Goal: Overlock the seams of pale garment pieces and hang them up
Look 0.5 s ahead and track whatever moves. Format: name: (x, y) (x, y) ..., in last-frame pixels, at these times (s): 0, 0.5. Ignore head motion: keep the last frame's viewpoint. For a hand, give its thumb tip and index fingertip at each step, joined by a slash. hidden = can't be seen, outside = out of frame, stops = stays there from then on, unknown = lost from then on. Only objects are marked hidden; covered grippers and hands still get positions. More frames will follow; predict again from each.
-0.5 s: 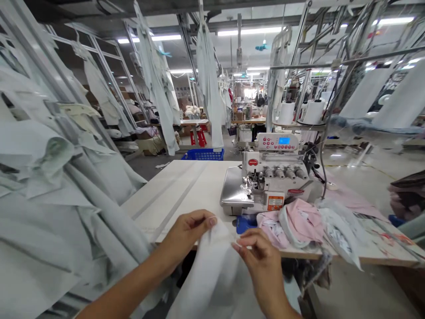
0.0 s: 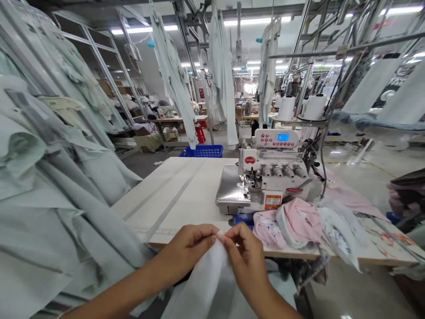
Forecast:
pale green and white garment: (216, 288) (213, 274)
left hand: (222, 236)/(221, 251) (214, 228)/(217, 238)
right hand: (224, 234)/(225, 242) (216, 243)/(220, 252)

